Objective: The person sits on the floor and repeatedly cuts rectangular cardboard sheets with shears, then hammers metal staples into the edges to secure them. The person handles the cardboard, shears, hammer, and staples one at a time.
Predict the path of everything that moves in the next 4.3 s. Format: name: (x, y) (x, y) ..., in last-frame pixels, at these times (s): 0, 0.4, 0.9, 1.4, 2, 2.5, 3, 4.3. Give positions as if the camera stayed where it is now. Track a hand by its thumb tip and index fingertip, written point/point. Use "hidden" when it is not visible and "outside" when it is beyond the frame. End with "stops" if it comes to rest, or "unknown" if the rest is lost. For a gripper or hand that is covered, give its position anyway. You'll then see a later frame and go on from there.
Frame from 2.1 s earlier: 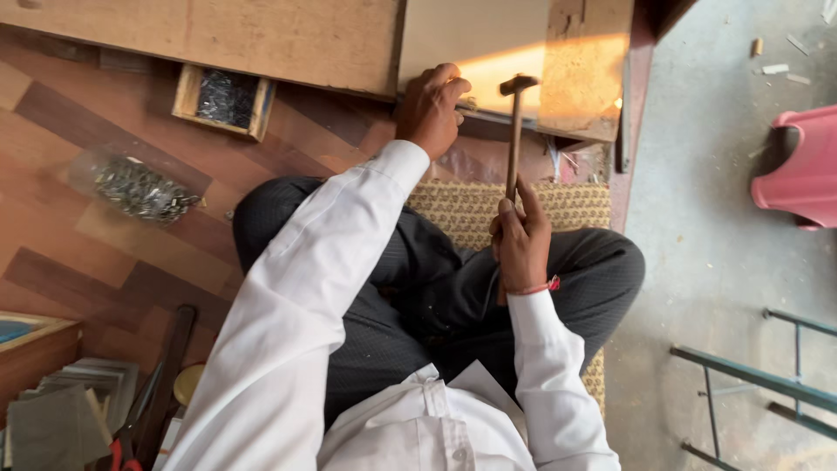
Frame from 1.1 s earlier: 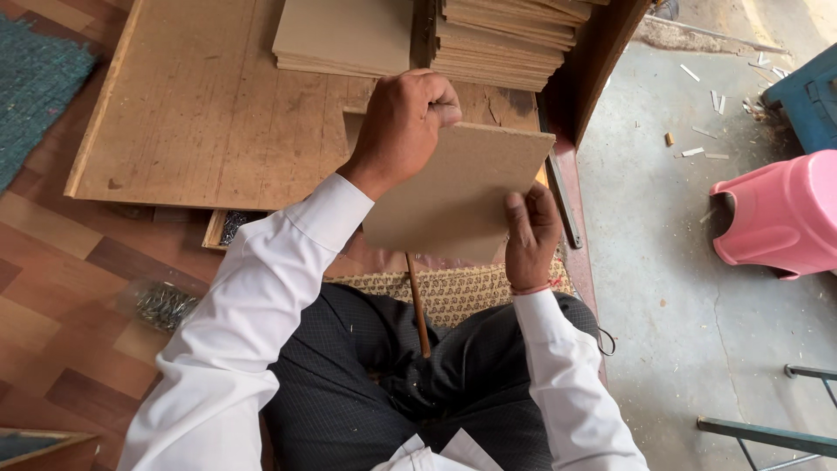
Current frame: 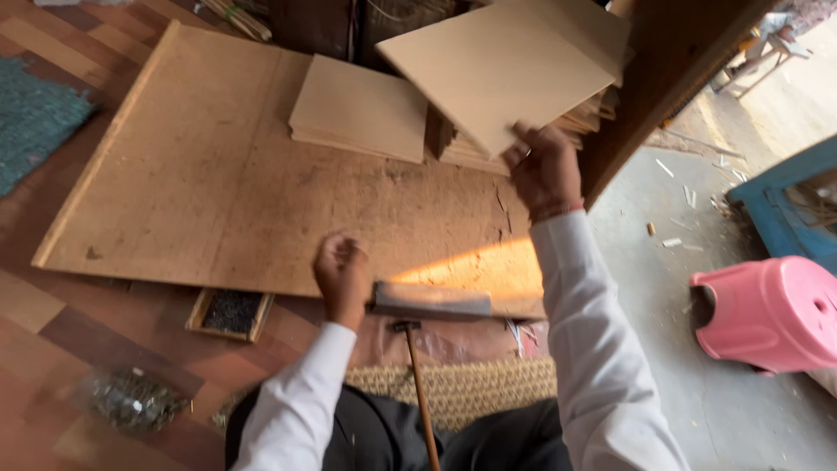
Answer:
brown cardboard sheet: (497, 68) (577, 50) hidden hidden hidden hidden hidden hidden
brown cardboard sheet: (362, 105) (362, 105) (365, 121) (354, 130) (454, 266) (472, 276) hidden (482, 254)
large metal shears: hidden hidden hidden hidden hidden (580, 416) (585, 416) (591, 334)
left hand: (357, 246)/(353, 236) (388, 251)/(383, 242) (402, 256)/(400, 250) (372, 239)/(376, 237) (434, 318)/(447, 296) (402, 283)/(409, 275) unknown
right hand: (531, 138)/(540, 136) (505, 94)/(501, 91) (418, 164)/(423, 152) (419, 193)/(427, 195) (545, 260)/(543, 272) (593, 443)/(603, 438) (586, 455)/(599, 451) (564, 360)/(595, 334)

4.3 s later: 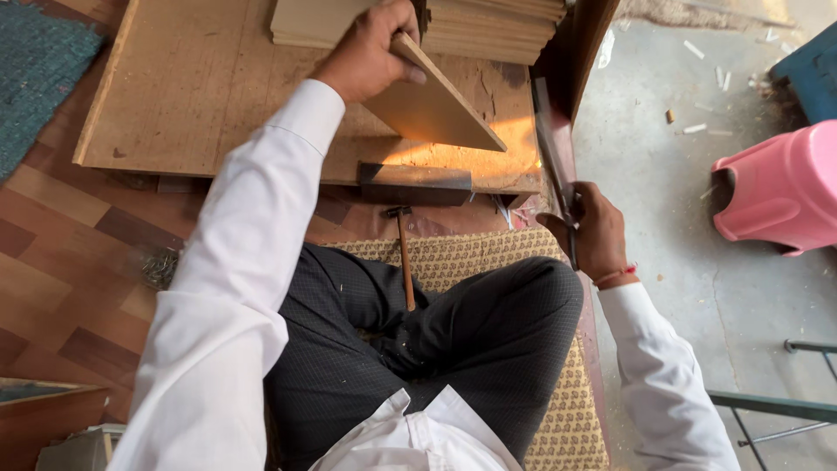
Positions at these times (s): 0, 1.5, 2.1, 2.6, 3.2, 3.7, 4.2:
brown cardboard sheet: (432, 102) (413, 102) (430, 112) (433, 115) (454, 130) (450, 134) (400, 81)
large metal shears: (561, 190) (488, 185) (480, 159) (474, 136) (513, 137) (532, 158) (516, 157)
left hand: (420, 79)/(405, 44) (374, 51)/(371, 58) (402, 67)/(403, 35) (416, 83)/(421, 45) (454, 115)/(473, 69) (426, 97)/(405, 50) (379, 50)/outside
right hand: (535, 217)/(566, 191) (476, 223)/(506, 197) (468, 196)/(500, 180) (449, 188)/(494, 163) (475, 160)/(500, 146) (484, 185)/(494, 172) (471, 184)/(486, 168)

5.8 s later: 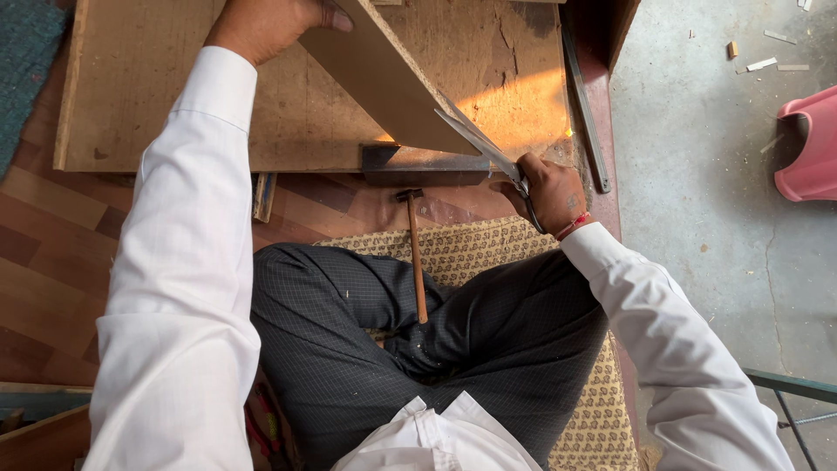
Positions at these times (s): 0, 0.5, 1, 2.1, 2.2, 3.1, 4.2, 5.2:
brown cardboard sheet: (390, 79) (394, 78) (404, 81) (410, 99) (412, 101) (424, 52) (414, 80) (418, 100)
large metal shears: (500, 157) (490, 148) (470, 131) (465, 87) (465, 85) (522, 117) (488, 146) (479, 114)
left hand: (347, 23)/(331, 5) (359, 29)/outside (378, 45)/outside (418, 69)/outside (420, 69)/outside outside (416, 61)/outside (438, 94)/(413, 9)
right hand: (490, 189)/(522, 174) (475, 177)/(511, 168) (452, 178)/(490, 141) (428, 134)/(482, 108) (431, 144)/(481, 97) (469, 145)/(485, 138) (467, 193)/(510, 160) (445, 169)/(498, 145)

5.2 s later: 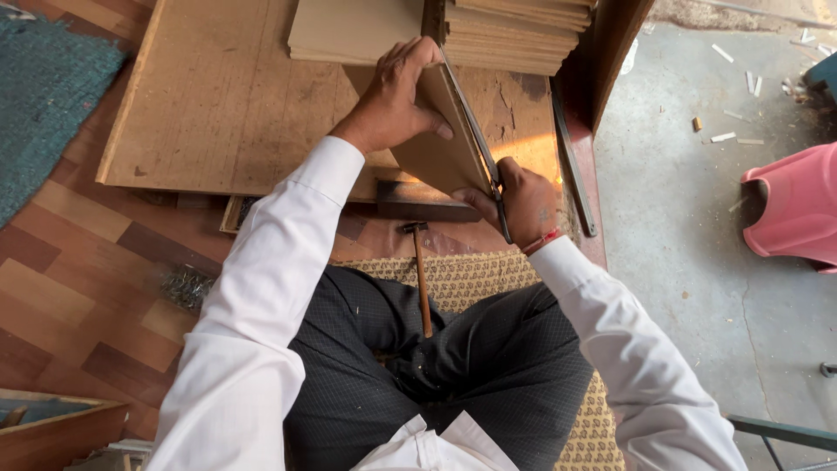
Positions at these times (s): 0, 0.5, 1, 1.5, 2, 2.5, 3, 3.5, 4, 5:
brown cardboard sheet: (432, 141) (436, 145) (436, 111) (387, 120) (427, 144) (435, 158) (435, 159) stops
large metal shears: (484, 154) (508, 169) (602, 295) (598, 299) hidden hidden hidden hidden hidden hidden
left hand: (450, 136)/(435, 67) (450, 135)/(439, 71) (414, 90)/(390, 19) (332, 40)/(317, 60) (386, 97)/(375, 100) (390, 205)/(392, 182) (392, 201)/(389, 197) (304, 189)/(303, 186) (260, 312)/(259, 294) (428, 221)/(426, 220)
right hand: (453, 199)/(499, 182) (479, 208)/(517, 187) (600, 329)/(617, 321) (602, 326)/(607, 306) (584, 248)/(597, 232) (483, 213)/(487, 192) (491, 209)/(492, 197) (510, 204)/(514, 192) (492, 211)/(493, 207) (429, 229)/(427, 232)

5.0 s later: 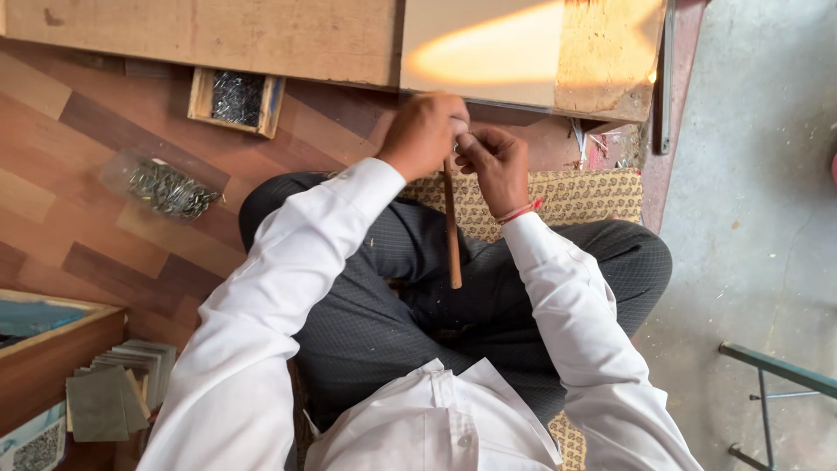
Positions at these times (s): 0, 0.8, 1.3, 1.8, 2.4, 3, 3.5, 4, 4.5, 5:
small wooden-handled hammer: (451, 216) (451, 216) (451, 216) (451, 216) (451, 216) (451, 216) (451, 216) (455, 206) (496, 147) (494, 154)
small metal hanger clip: (456, 144) (484, 92) (482, 90) (483, 90) (482, 91) (479, 93) (481, 96) stops
left hand: (462, 121)/(459, 120) (240, 111)/(247, 107) (241, 113)/(241, 112) (216, 105)/(224, 105) (461, 76)/(466, 76) (469, 86)/(474, 91) (477, 90)/(475, 93) (480, 93)/(477, 95) stops
right hand: (463, 133)/(459, 135) (486, 99)/(481, 111) (482, 98)/(483, 110) (480, 98)/(480, 110) (484, 97)/(482, 106) (488, 99)/(477, 109) (487, 99)/(476, 109) (439, 208)/(453, 180) (493, 204)/(511, 171) (493, 203)/(511, 166)

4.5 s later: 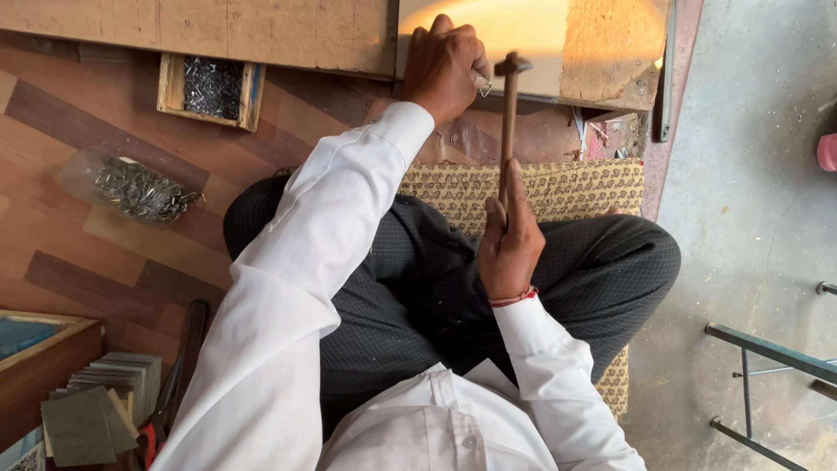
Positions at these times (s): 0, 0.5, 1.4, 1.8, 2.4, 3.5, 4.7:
small wooden-handled hammer: (506, 147) (502, 152) (517, 140) (509, 143) (520, 181) (510, 175) (505, 173)
left hand: (478, 75)/(477, 80) (482, 75)/(478, 78) (454, 61)/(467, 51) (453, 67)/(467, 46) (247, 44)/(243, 42) (224, 82)/(218, 80) (472, 68)/(469, 71)
right hand: (494, 200)/(515, 167) (494, 198)/(513, 160) (507, 191)/(525, 157) (500, 193)/(518, 157) (515, 185)/(521, 153) (505, 178)/(493, 166) (497, 179)/(483, 171)

